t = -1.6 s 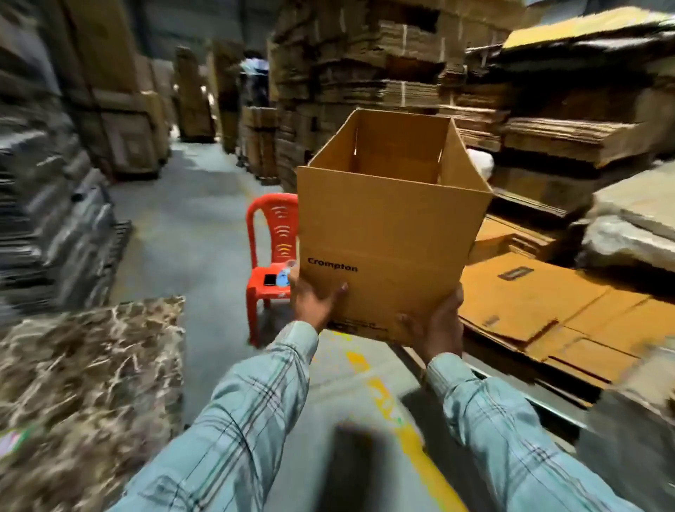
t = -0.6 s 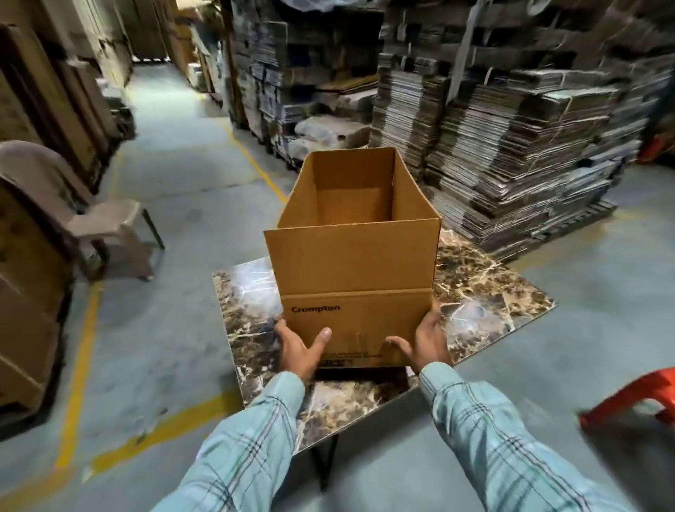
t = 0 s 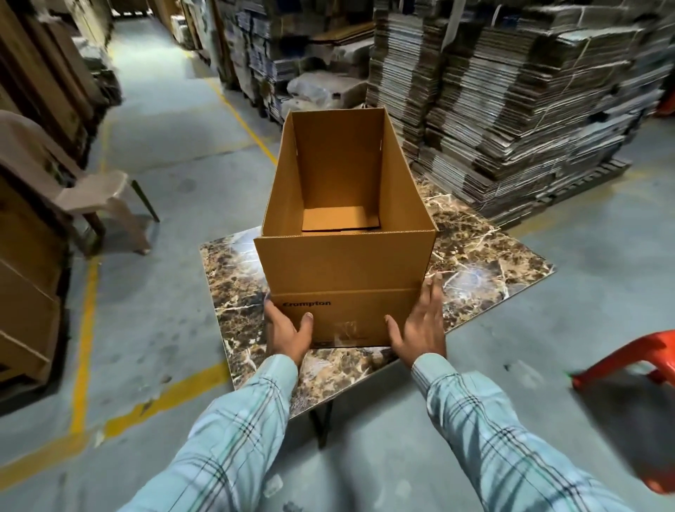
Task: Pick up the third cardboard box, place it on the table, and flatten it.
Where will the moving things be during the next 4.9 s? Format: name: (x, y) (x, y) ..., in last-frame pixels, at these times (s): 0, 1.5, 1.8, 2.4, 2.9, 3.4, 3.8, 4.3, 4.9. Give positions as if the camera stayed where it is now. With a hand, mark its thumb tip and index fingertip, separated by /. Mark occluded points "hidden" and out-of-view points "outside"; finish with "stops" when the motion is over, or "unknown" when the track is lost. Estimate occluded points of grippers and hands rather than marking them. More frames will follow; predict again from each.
brown Crompton cardboard box: (344, 241) (348, 230) (357, 214) (331, 176) (330, 177) (368, 188) (366, 185) (381, 198) (377, 204)
left hand: (308, 312)/(269, 298) (305, 301)/(297, 315) (304, 257)/(281, 290) (266, 166)/(227, 184) (372, 158)/(339, 110) (419, 244)/(422, 195) (358, 196)/(359, 196) (342, 171)/(328, 169) (349, 170)/(348, 170)
right hand: (388, 316)/(428, 276) (290, 248)/(292, 232) (314, 202)/(318, 180) (368, 150)/(383, 129) (390, 245)/(398, 243) (453, 171)/(457, 159) (369, 171)/(372, 180) (387, 172)/(388, 160) (385, 175)/(385, 181)

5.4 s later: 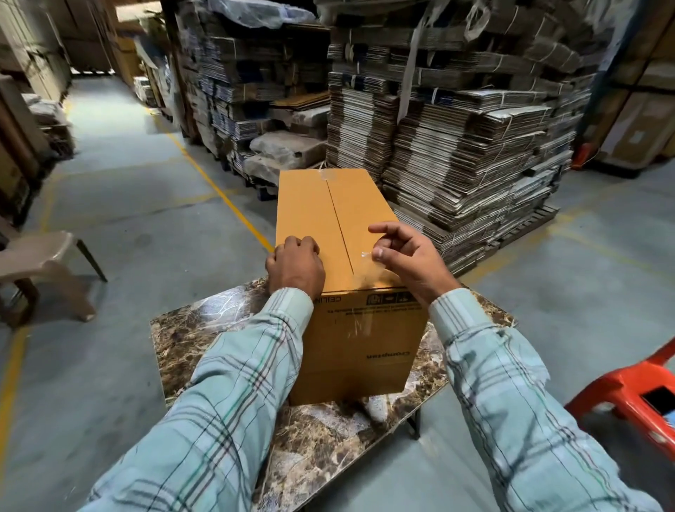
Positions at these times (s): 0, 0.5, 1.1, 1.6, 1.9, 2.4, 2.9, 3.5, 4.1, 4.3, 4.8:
brown Crompton cardboard box: (346, 283) (347, 284) (345, 288) (349, 297) (348, 299) (368, 279) (376, 275) (368, 275) (356, 288) stops
left hand: (312, 249)/(312, 246) (311, 248)/(311, 245) (372, 287)/(347, 279) (317, 261)/(325, 255) (319, 251)/(316, 242) (364, 277)/(347, 254) (267, 251)/(227, 243) (346, 237)/(344, 231) (317, 257)/(294, 250) (323, 257)/(310, 250) (318, 254)/(314, 244)
right hand: (372, 254)/(369, 231) (382, 254)/(372, 251) (385, 247)/(394, 266) (342, 272)/(363, 261) (337, 298)/(341, 255) (402, 272)/(391, 239) (299, 255)/(308, 245) (370, 251)/(363, 252) (373, 253)/(361, 253) (359, 257)/(353, 259) (356, 259)/(358, 261)

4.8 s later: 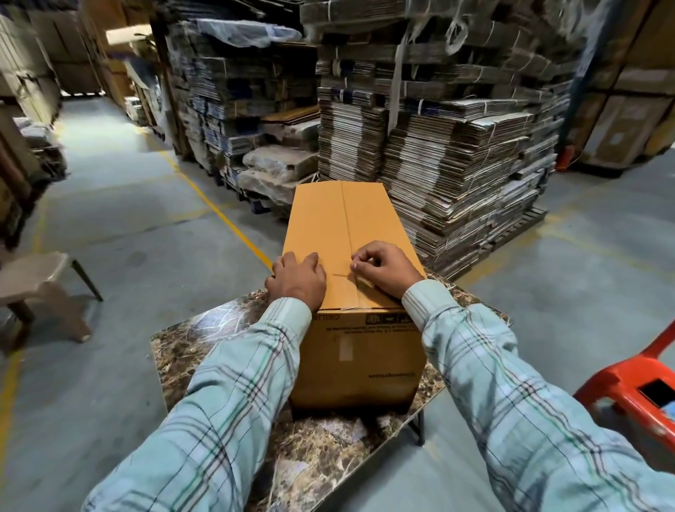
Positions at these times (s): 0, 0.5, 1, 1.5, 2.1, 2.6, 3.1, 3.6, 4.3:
brown Crompton cardboard box: (350, 296) (352, 298) (352, 300) (347, 308) (347, 306) (360, 310) (383, 318) (392, 277) (379, 272)
left hand: (316, 262)/(312, 253) (317, 262)/(312, 253) (316, 263)/(310, 259) (352, 295)/(347, 278) (340, 289)/(334, 258) (274, 230)/(266, 208) (320, 214)/(324, 223) (391, 240)/(385, 218) (379, 216)/(376, 193)
right hand: (353, 265)/(355, 267) (379, 290)/(383, 293) (381, 351)/(374, 349) (369, 371)/(358, 357) (362, 345)/(360, 342) (326, 269)/(341, 247) (338, 269)/(352, 250) (418, 249)/(434, 231) (495, 227)/(493, 200)

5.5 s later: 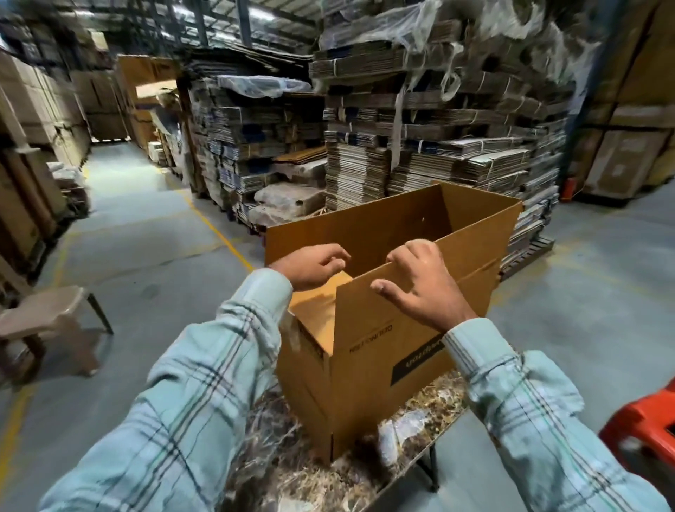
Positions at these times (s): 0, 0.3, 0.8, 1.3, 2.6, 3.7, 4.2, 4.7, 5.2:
brown Crompton cardboard box: (385, 311) (385, 318) (388, 319) (386, 318) (380, 311) (373, 353) (415, 406) (587, 462) hidden
left hand: (344, 262)/(350, 262) (359, 317)/(359, 285) (357, 303)/(361, 268) (377, 286)/(379, 261) (286, 268)/(253, 228) (303, 366)/(294, 375) (379, 489)/(389, 452) (523, 501)/(555, 478) outside
right hand: (375, 274)/(384, 260) (381, 273)/(392, 265) (382, 267)/(393, 259) (396, 263)/(407, 258) (341, 254)/(338, 232) (343, 423)/(348, 382) (441, 499)/(428, 449) outside unknown

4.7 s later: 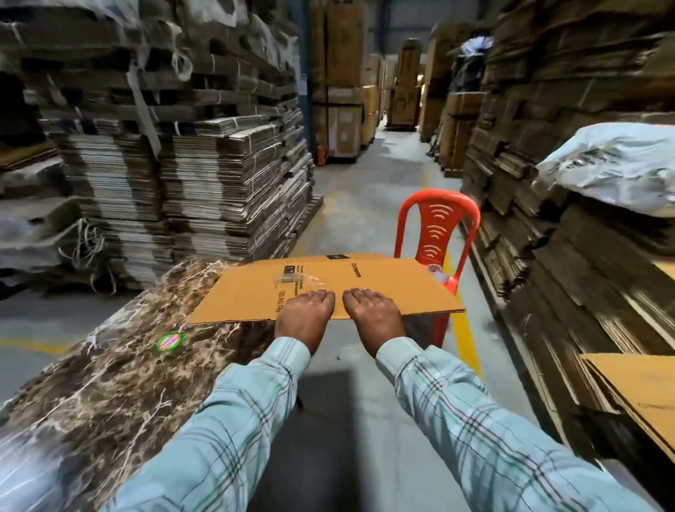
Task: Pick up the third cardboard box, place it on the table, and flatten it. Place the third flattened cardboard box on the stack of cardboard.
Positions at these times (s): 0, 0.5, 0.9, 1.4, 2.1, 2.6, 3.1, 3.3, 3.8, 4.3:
brown Crompton cardboard box: (329, 285) (504, 316) outside outside outside outside outside outside outside outside
left hand: (310, 323)/(320, 303) (455, 352)/(477, 337) (610, 457)/(673, 447) (665, 436)/outside outside (666, 364)/outside (670, 395)/outside (650, 422)/outside (625, 414)/(669, 416) (658, 425)/outside
right hand: (364, 329)/(354, 309) (514, 381)/(522, 356) outside outside outside outside outside outside (650, 447)/outside (658, 419)/outside

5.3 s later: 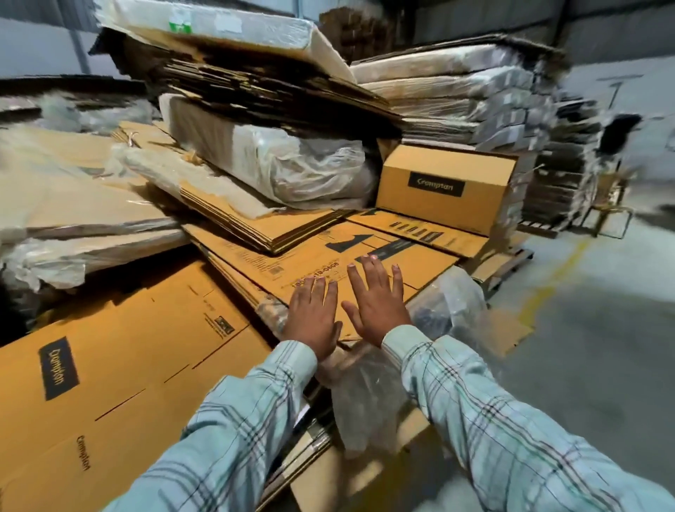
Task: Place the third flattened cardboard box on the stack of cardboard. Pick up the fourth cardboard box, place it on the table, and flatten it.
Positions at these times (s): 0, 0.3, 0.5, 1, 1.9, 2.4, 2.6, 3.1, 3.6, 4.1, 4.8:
brown Crompton cardboard box with bent flaps: (443, 190) (443, 190) (443, 190) (443, 190) (450, 186) (453, 198) (452, 202) (453, 204) (425, 218) outside hidden
left hand: (341, 316)/(332, 275) (417, 277)/(408, 249) (436, 255)/(426, 230) (479, 232)/(473, 210) (499, 193)/(471, 189) (477, 188)/(453, 191) (466, 192)/(449, 196) (474, 208)/(456, 199) (502, 241)/(468, 234) unknown
right hand: (344, 301)/(352, 266) (422, 275)/(425, 251) (441, 258)/(445, 238) (484, 237)/(491, 219) (490, 211)/(493, 195) (488, 221)/(492, 198) (491, 222)/(507, 198) (497, 217)/(502, 203) (502, 257)/(503, 234) outside/(543, 510) unknown

